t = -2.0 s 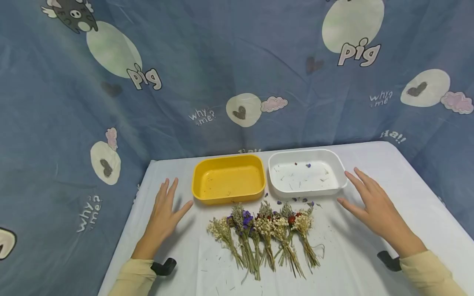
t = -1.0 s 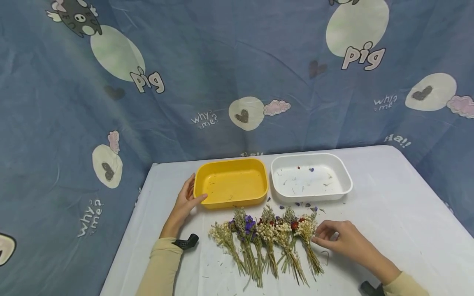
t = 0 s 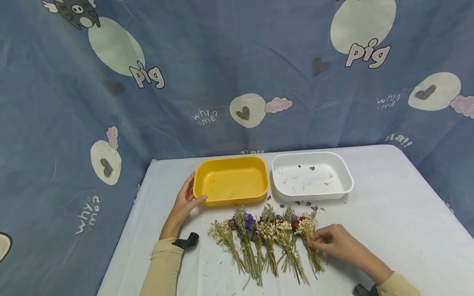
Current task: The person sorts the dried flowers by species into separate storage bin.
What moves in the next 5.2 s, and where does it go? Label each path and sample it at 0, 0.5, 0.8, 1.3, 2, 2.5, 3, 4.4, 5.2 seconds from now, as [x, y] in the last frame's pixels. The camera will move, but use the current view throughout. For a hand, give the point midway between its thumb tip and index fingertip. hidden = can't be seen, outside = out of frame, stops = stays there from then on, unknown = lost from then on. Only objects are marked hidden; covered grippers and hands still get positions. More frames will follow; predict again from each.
red and white dried flower bunch: [307, 238] [309, 239] [310, 238] [312, 228] [292, 207] [275, 191] [258, 176] [238, 178] [239, 182]
right hand: [300, 245] [303, 246] [304, 244] [304, 234] [286, 213] [269, 197] [254, 182] [234, 183] [235, 184]

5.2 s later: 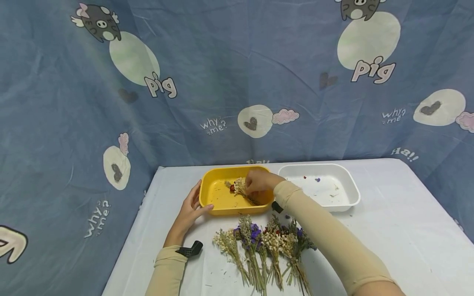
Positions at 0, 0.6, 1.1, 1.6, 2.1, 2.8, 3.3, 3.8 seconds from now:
right hand: [241, 192] [241, 185] [250, 191] [262, 212] [273, 233] [273, 256] [267, 260] [267, 261]

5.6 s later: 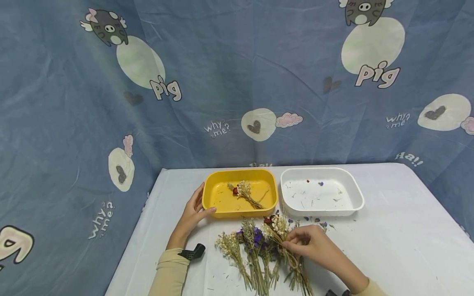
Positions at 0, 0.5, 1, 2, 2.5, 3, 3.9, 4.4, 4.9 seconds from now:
red and white dried flower bunch: [282, 238] [282, 222] [276, 205] [260, 185] [255, 185] [254, 188] stops
right hand: [276, 244] [276, 228] [270, 211] [255, 191] stops

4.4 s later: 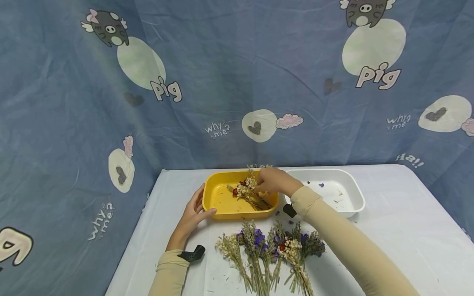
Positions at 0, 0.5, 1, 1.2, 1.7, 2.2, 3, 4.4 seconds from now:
right hand: [249, 192] [253, 194] [264, 209] [270, 219] [282, 241] [290, 260] [291, 273] [292, 262]

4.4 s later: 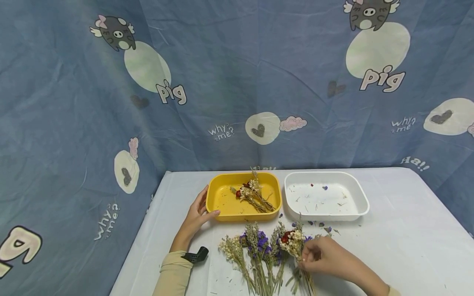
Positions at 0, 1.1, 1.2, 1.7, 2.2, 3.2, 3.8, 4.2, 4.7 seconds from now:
red and white dried flower bunch: [298, 255] [294, 230] [292, 228] [282, 213] [273, 203] [256, 193] [249, 196] [246, 199] [242, 203]
right hand: [295, 264] [288, 239] [286, 236] [278, 221] [269, 210] [252, 198] [247, 199] [244, 202] [242, 202]

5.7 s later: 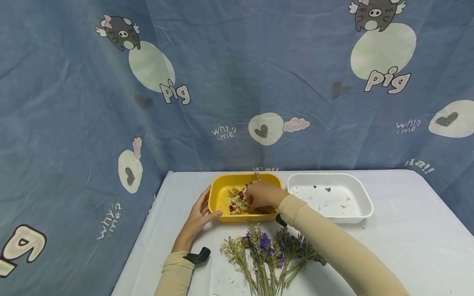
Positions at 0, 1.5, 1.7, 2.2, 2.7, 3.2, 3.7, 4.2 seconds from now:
right hand: [243, 207] [238, 230] [236, 240] [238, 264] [238, 270] [240, 269] [238, 267] [240, 264]

